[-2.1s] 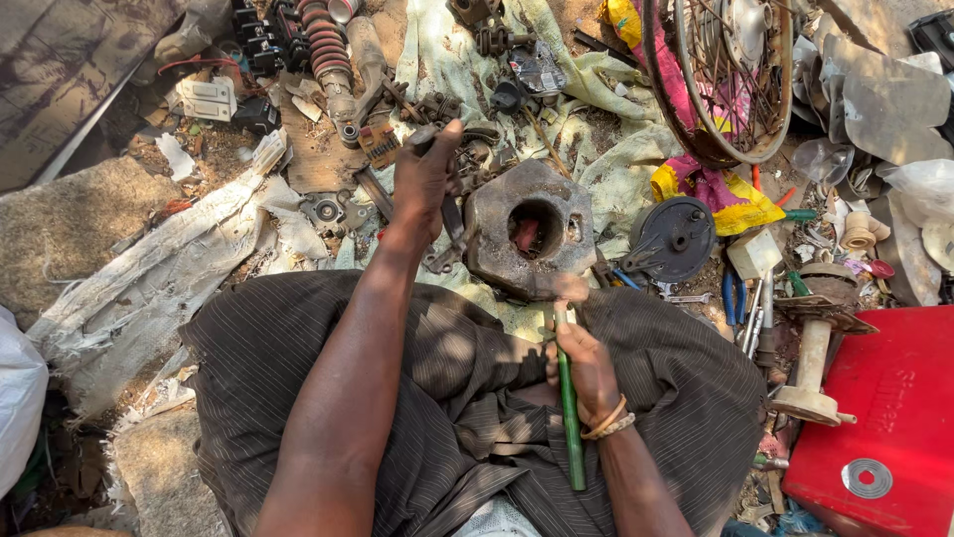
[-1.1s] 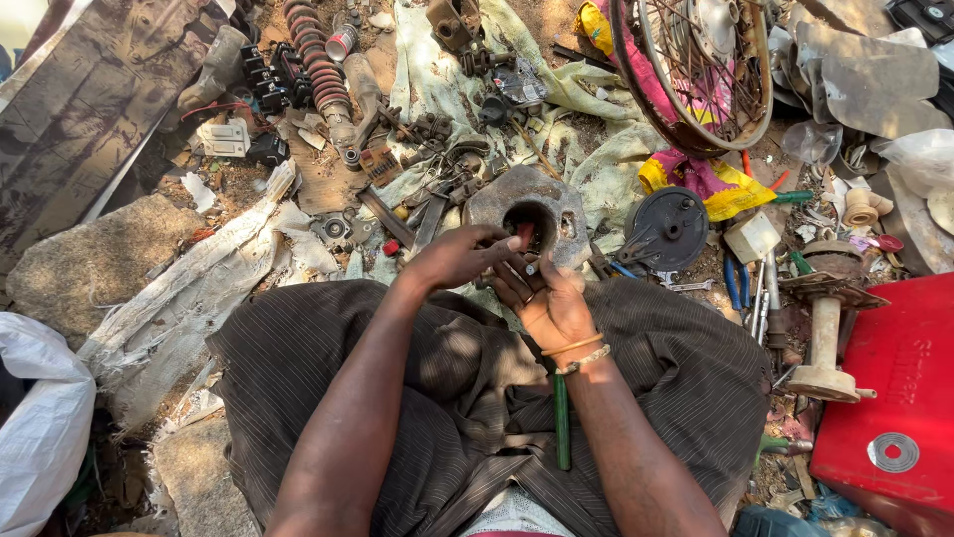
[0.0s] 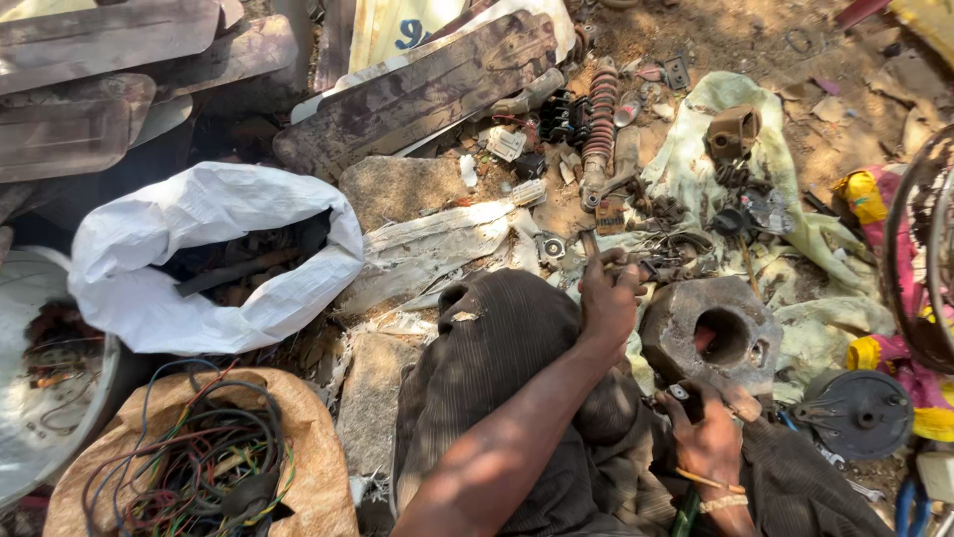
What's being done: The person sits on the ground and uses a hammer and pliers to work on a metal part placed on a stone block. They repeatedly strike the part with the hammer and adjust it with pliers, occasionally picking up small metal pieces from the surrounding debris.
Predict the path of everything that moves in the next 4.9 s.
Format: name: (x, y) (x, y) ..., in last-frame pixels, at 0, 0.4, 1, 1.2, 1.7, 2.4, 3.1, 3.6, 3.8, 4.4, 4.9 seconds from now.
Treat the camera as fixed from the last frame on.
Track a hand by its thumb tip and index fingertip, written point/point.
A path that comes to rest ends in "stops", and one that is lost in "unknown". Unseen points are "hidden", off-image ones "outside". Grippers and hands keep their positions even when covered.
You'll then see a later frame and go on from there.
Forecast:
green-handled hammer: (692, 500) (692, 500) (692, 500) (660, 436) (635, 428) stops
blue-handled pliers: (912, 500) (912, 500) (912, 500) (912, 500) (912, 500) (912, 500) (874, 450) (945, 431) (744, 364) (644, 360) (659, 379)
small brass tube: (614, 268) (492, 210) (619, 243) (650, 263) (669, 310) (622, 285) (582, 265) (678, 345) (731, 389) (699, 376) (710, 353)
rusty metal fitting: (681, 395) (590, 0) hidden hidden hidden hidden hidden hidden hidden hidden hidden
left hand: (633, 268)/(624, 254) (509, 204)/(494, 182) (637, 254)/(634, 235) (646, 275)/(643, 255) (662, 327)/(662, 314) (605, 252)/(593, 248) (600, 272)/(592, 264) (693, 298)/(682, 288) (744, 360)/(748, 366) (636, 394)/(631, 392) (655, 412)/(654, 402)
right hand: (672, 402)/(682, 388) (613, 120)/outside (657, 420)/(688, 410) (642, 410)/(685, 397) (682, 378)/(689, 363) (683, 393)/(664, 393) (860, 459)/(873, 455) (940, 479)/(914, 469) (767, 412)/(740, 407) (710, 387)/(715, 364) (718, 377)/(721, 364)

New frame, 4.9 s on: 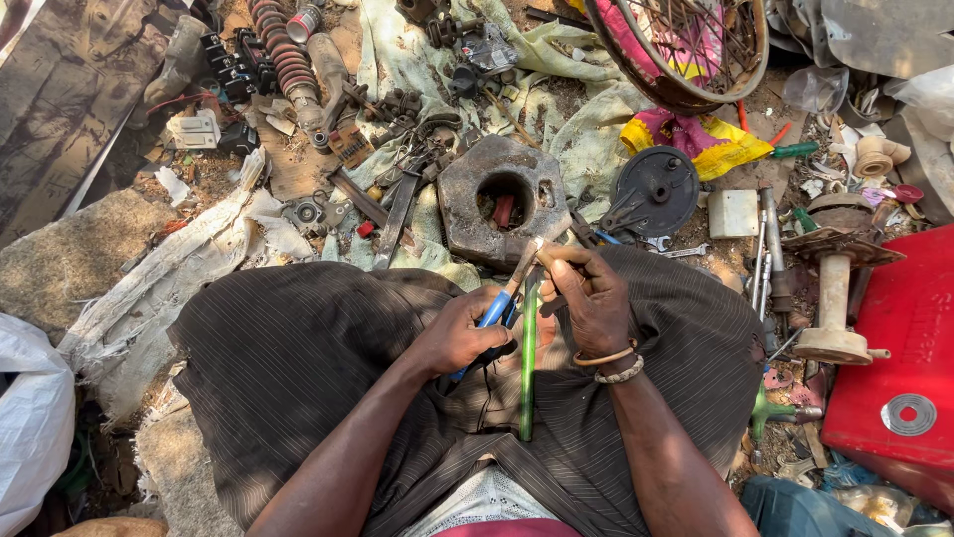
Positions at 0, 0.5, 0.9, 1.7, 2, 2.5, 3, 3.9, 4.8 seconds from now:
green-handled hammer: (529, 336) (529, 336) (529, 336) (567, 312) (616, 160) (675, 109) (689, 73) (562, 175) (760, 143)
blue-handled pliers: (504, 298) (503, 298) (501, 293) (459, 227) (465, 229) (466, 233) (461, 228) (466, 235) (468, 244)
small brass tube: (540, 246) (535, 245) (531, 244) (461, 182) (466, 182) (466, 186) (464, 182) hidden (465, 196)
left hand: (511, 337)/(511, 323) (513, 325)/(503, 319) (510, 313)/(498, 316) (467, 241)/(466, 252) (471, 240)/(465, 247) (470, 246)/(460, 248) (473, 243)/(456, 247) (476, 246)/(473, 260) (477, 248)/(479, 269)
right hand: (555, 268)/(555, 252) (548, 250)/(542, 243) (548, 245)/(538, 238) (533, 273)/(536, 255) (558, 188)/(569, 160) (625, 144)/(625, 126) (624, 130)/(615, 150) (531, 185)/(545, 206) (657, 121)/(628, 124)

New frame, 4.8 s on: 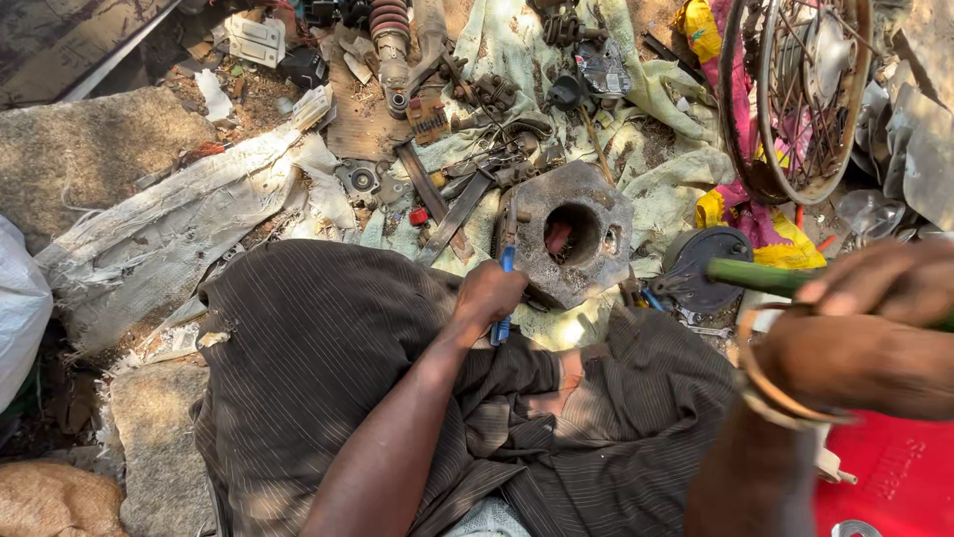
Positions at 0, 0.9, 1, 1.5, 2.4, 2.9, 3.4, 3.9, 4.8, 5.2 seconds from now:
green-handled hammer: (879, 298) (711, 224) (879, 275) (866, 218) (688, 260) (907, 282) outside (943, 310) (583, 303) (584, 361)
small brass tube: (520, 216) (520, 206) (521, 214) (520, 214) (518, 213) (520, 211) (522, 210) (519, 215) (508, 219) (554, 203)
left hand: (517, 271)/(509, 291) (516, 270)/(509, 288) (517, 271)/(510, 288) (514, 272)/(506, 285) (520, 276)/(512, 292) (521, 273)/(513, 291) (518, 268)/(513, 288) (519, 275)/(507, 287) (517, 266)/(512, 287) (545, 288)/(548, 291)
right hand: (800, 247)/(759, 233) (704, 249)/(680, 270) (847, 272)/(798, 277) (811, 273)/(782, 281) (609, 266)/(615, 249) (753, 260)/(714, 268) (853, 274)/(805, 273) (899, 293)/(851, 282) (580, 302)/(577, 328) (584, 343)/(578, 341)

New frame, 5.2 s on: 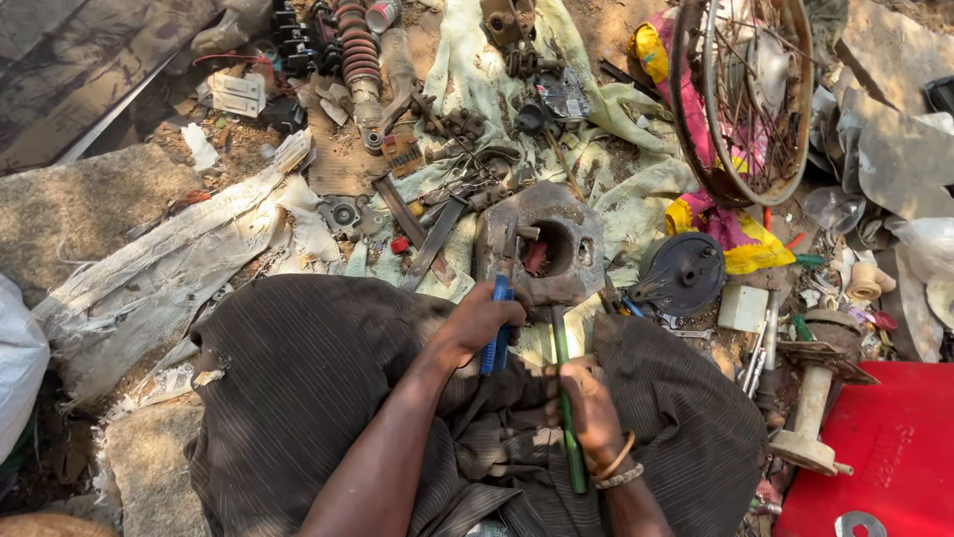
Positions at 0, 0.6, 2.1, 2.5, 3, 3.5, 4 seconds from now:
green-handled hammer: (566, 380) (586, 377) (644, 267) (603, 284) (639, 261) (679, 258) (700, 263)
blue-handled pliers: (501, 292) (502, 258) (380, 232) stops
small brass tube: (526, 231) (588, 250) (507, 250) stops
left hand: (524, 313)/(527, 315) (486, 274)/(492, 263) (488, 250)/(488, 263) (488, 249)/(491, 249) (484, 253)/(486, 251) (476, 249)/(483, 249) (477, 246)/(482, 251)
right hand: (566, 363)/(561, 361) (601, 266)/(613, 253) (628, 293)/(626, 278) (597, 289)/(605, 271) (629, 294)/(626, 283) (655, 287)/(664, 266) (656, 292)/(661, 264)

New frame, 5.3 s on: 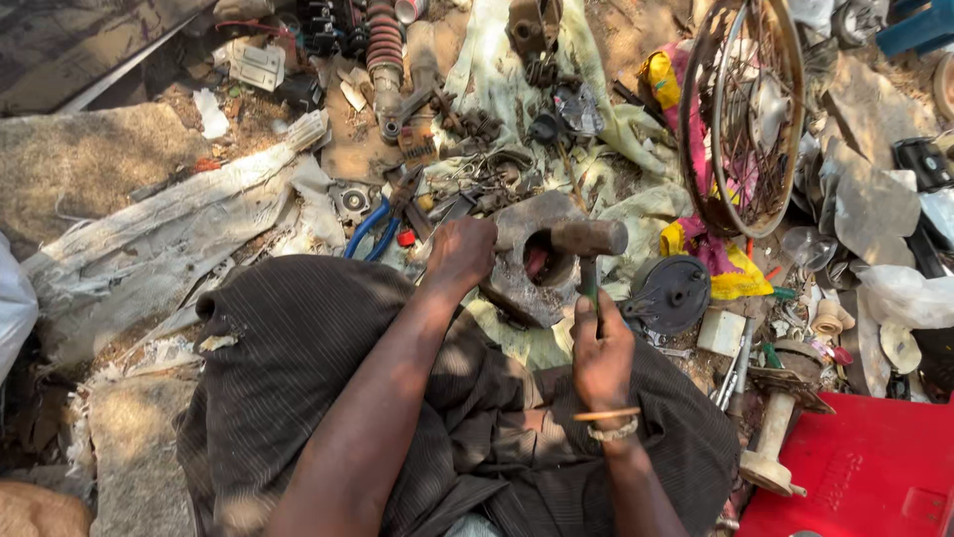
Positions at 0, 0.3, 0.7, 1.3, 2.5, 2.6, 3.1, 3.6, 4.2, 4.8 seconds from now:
green-handled hammer: (590, 306) (565, 358) (600, 291) (557, 301) (572, 331) (566, 325) (555, 299) (590, 282) (636, 280) (627, 279)
left hand: (480, 259)/(483, 257) (487, 238)/(487, 238) (484, 236)/(490, 253) (496, 243)/(489, 246) (489, 245)/(483, 247) (492, 242)/(487, 247) (494, 238)/(493, 248) (495, 243)/(490, 247) (499, 243)/(489, 253) (489, 234)/(488, 251)
right hand: (579, 314)/(577, 306) (562, 331)/(551, 348) (584, 287)/(594, 268) (569, 288)/(574, 276) (569, 330)/(563, 323) (567, 327)/(562, 314) (552, 289)/(570, 271) (585, 282)/(595, 267) (610, 293)/(616, 276) (601, 289)/(611, 267)

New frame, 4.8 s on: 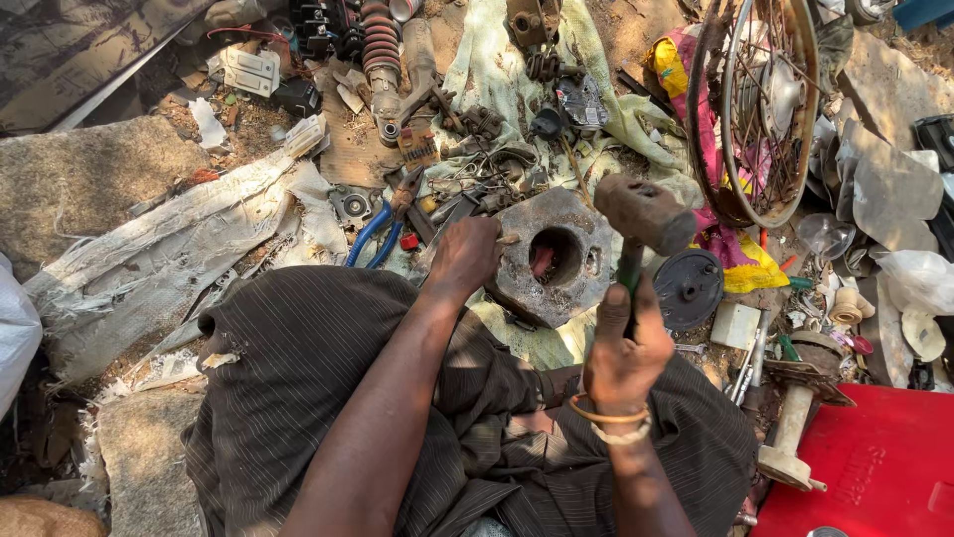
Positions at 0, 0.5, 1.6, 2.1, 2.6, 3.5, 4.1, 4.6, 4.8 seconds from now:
green-handled hammer: (628, 280) (637, 281) (613, 282) (638, 294) (568, 408) (540, 414) stops
small brass tube: (507, 239) (508, 238) (509, 245) (507, 249) (506, 248) (536, 239) hidden hidden hidden
left hand: (485, 237)/(485, 253) (490, 231)/(490, 240) (492, 238)/(488, 250) (495, 245)/(491, 250) (498, 243)/(497, 237) (539, 248)/(538, 229) (510, 248)/(500, 249) (524, 235)/(505, 247) (522, 231)/(514, 230)
right hand: (601, 291)/(609, 269) (599, 273)/(607, 252) (598, 297)/(610, 277) (613, 300)/(632, 275) (569, 368)/(552, 368) (588, 291)/(575, 290) (580, 324)/(574, 314) (559, 242)/(562, 199) (501, 52)/outside

